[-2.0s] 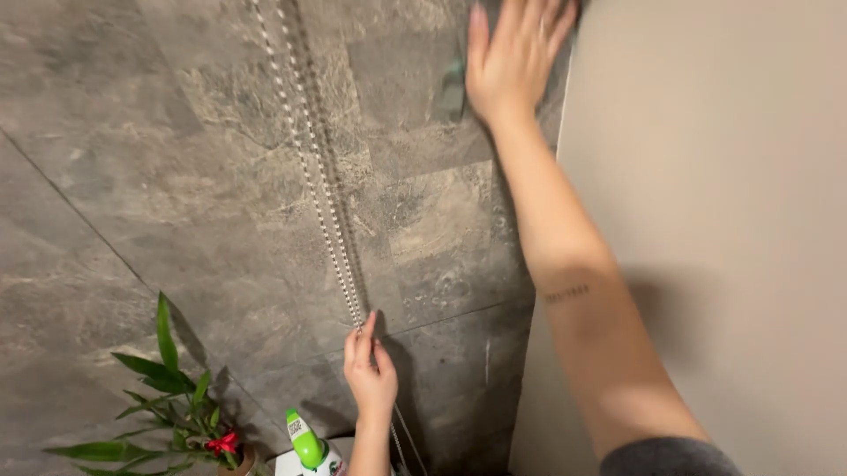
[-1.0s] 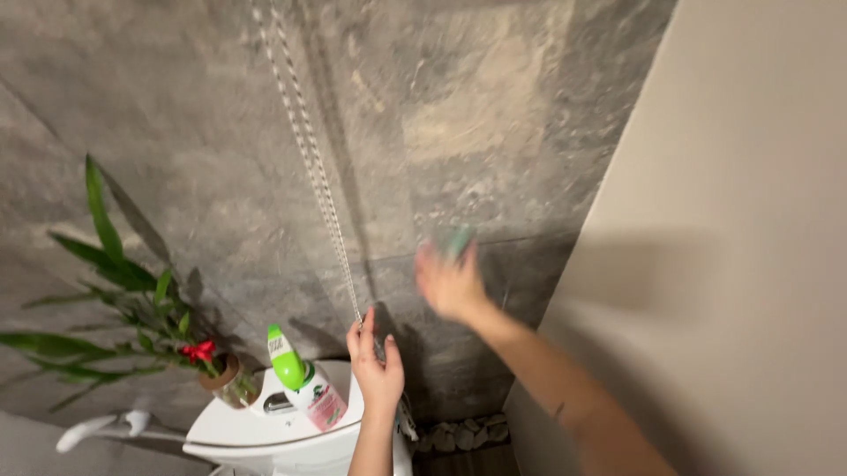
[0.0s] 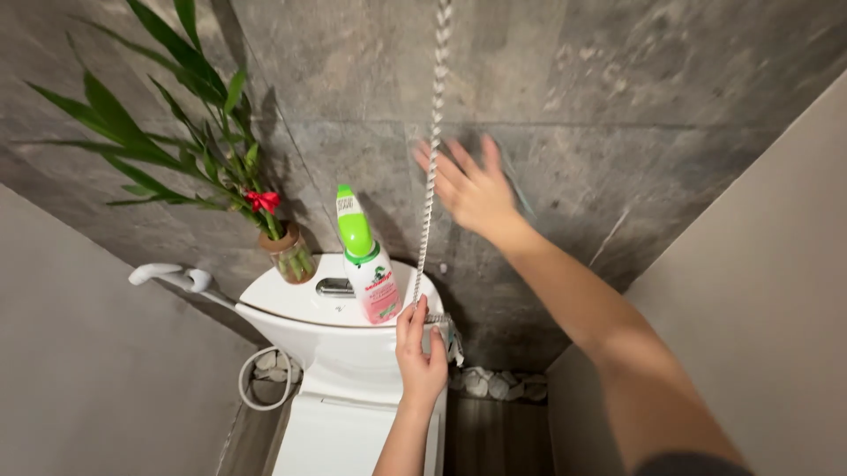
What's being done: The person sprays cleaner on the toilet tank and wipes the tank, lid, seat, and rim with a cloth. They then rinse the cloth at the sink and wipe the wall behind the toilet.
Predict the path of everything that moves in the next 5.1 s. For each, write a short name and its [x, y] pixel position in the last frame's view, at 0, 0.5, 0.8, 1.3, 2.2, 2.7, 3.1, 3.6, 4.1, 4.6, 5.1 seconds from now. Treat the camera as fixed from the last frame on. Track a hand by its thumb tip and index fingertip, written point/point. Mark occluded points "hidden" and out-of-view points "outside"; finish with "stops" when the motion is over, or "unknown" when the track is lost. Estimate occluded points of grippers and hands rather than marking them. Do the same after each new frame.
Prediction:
green and grey cloth: [492, 178] [527, 263] [391, 180] [442, 227] [579, 239] [526, 262] [502, 240] [460, 207] [649, 151] [666, 122] [643, 152]
white beaded pull chain: [433, 159] [426, 167] [422, 163] [417, 162] [401, 157] [458, 171] [435, 174] [453, 174] [433, 170] [437, 173] [429, 169]
left hand: [432, 329]/[424, 297] [431, 328]/[421, 298] [430, 324]/[420, 294] [430, 326]/[421, 296] [438, 314]/[434, 286] [479, 305]/[473, 276] [464, 305]/[469, 280] [472, 309]/[467, 281] [470, 312]/[464, 285] [476, 317]/[466, 289] [472, 319]/[461, 289]
right hand: [441, 190]/[426, 161] [510, 276]/[495, 259] [387, 210]/[355, 190] [421, 247]/[407, 236] [537, 241]/[562, 217] [507, 279]/[494, 263] [468, 249]/[457, 227] [437, 230]/[423, 206] [603, 155]/[657, 131] [633, 98]/[692, 67] [597, 151]/[654, 131]

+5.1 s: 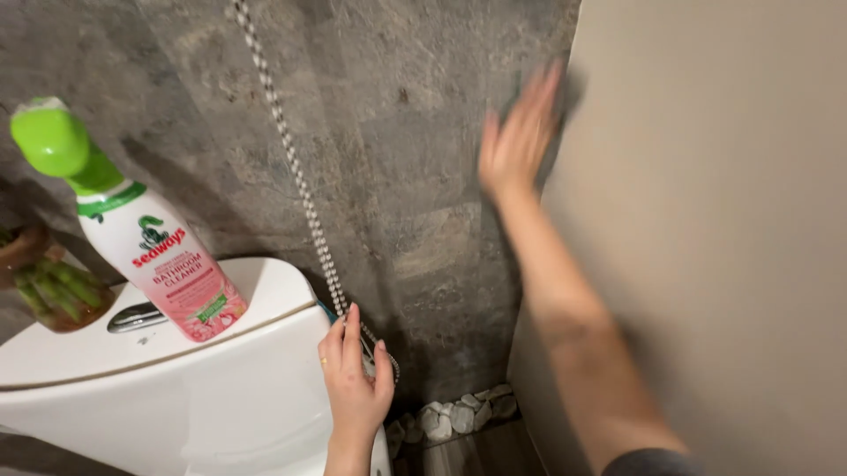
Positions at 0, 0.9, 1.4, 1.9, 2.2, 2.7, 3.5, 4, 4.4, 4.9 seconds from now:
green and grey cloth: [540, 108] [431, 170] [487, 129] [551, 185] [339, 173] [302, 196] [382, 233] [210, 74] outside [618, 47]
white beaded pull chain: [294, 165] [327, 207] [333, 210] [345, 205] [329, 152] [487, 17] stops
left hand: [378, 344]/[355, 307] [375, 329]/[371, 307] [372, 314]/[371, 293] [387, 355]/[399, 313] [372, 406]/[378, 366] [292, 454]/[299, 399] [261, 475]/[262, 413] [206, 440]/[204, 371] [146, 428]/[148, 359] outside/[51, 413]
right hand: [492, 119]/[545, 81] [398, 216]/[402, 181] [437, 113]/[463, 80] [504, 203]/[521, 161] [355, 218]/[347, 198] [297, 225]/[241, 198] [391, 254]/[333, 216] [212, 136]/[167, 66] outside [558, 103]/[519, 50]

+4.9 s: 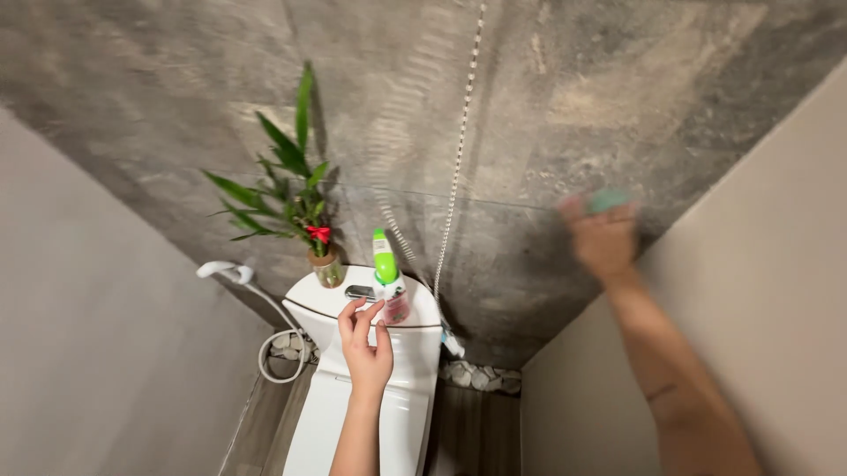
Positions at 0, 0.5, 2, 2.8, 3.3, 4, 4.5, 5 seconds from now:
green and grey cloth: [603, 212] [528, 294] [327, 363] [442, 405] [532, 392] [541, 346] [531, 346] [530, 354]
white bidet sprayer with hose: [218, 268] [218, 268] [213, 266] [314, 355] [529, 372] [524, 240] [551, 268] [503, 253]
left hand: [380, 323]/[382, 304] [369, 330]/[368, 311] [230, 263]/[232, 260] [349, 358]/[331, 343] [513, 388]/[510, 360] [504, 260]/[517, 245] [524, 284]/[538, 271] [488, 279]/[499, 257]
right hand: [574, 224]/[563, 197] [552, 277]/[550, 268] [349, 349]/[333, 342] [472, 393]/[447, 377] [565, 383]/[546, 366] [569, 337]/[552, 326] [556, 337]/[538, 330] [554, 344]/[537, 336]

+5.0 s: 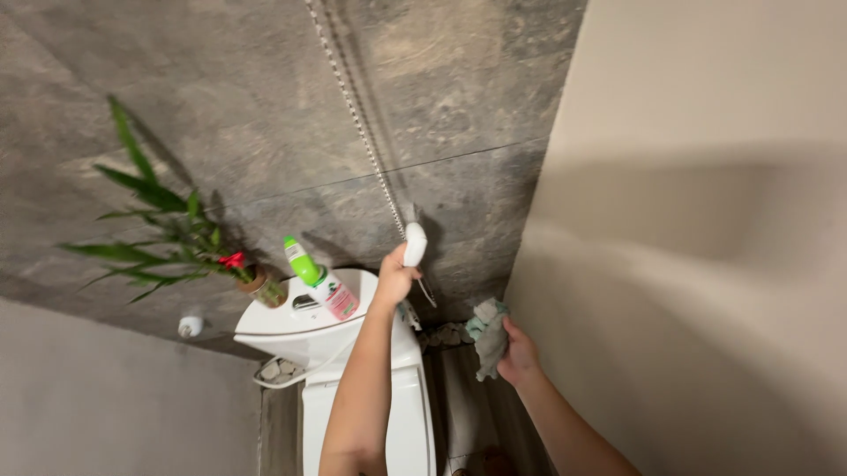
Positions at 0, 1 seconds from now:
green and grey cloth: [487, 336] [401, 420]
white bidet sprayer with hose: [414, 246] [378, 388]
left hand: [417, 275]/[422, 246] [389, 401]/[384, 381]
right hand: [508, 319]/[491, 314] [401, 381]/[387, 388]

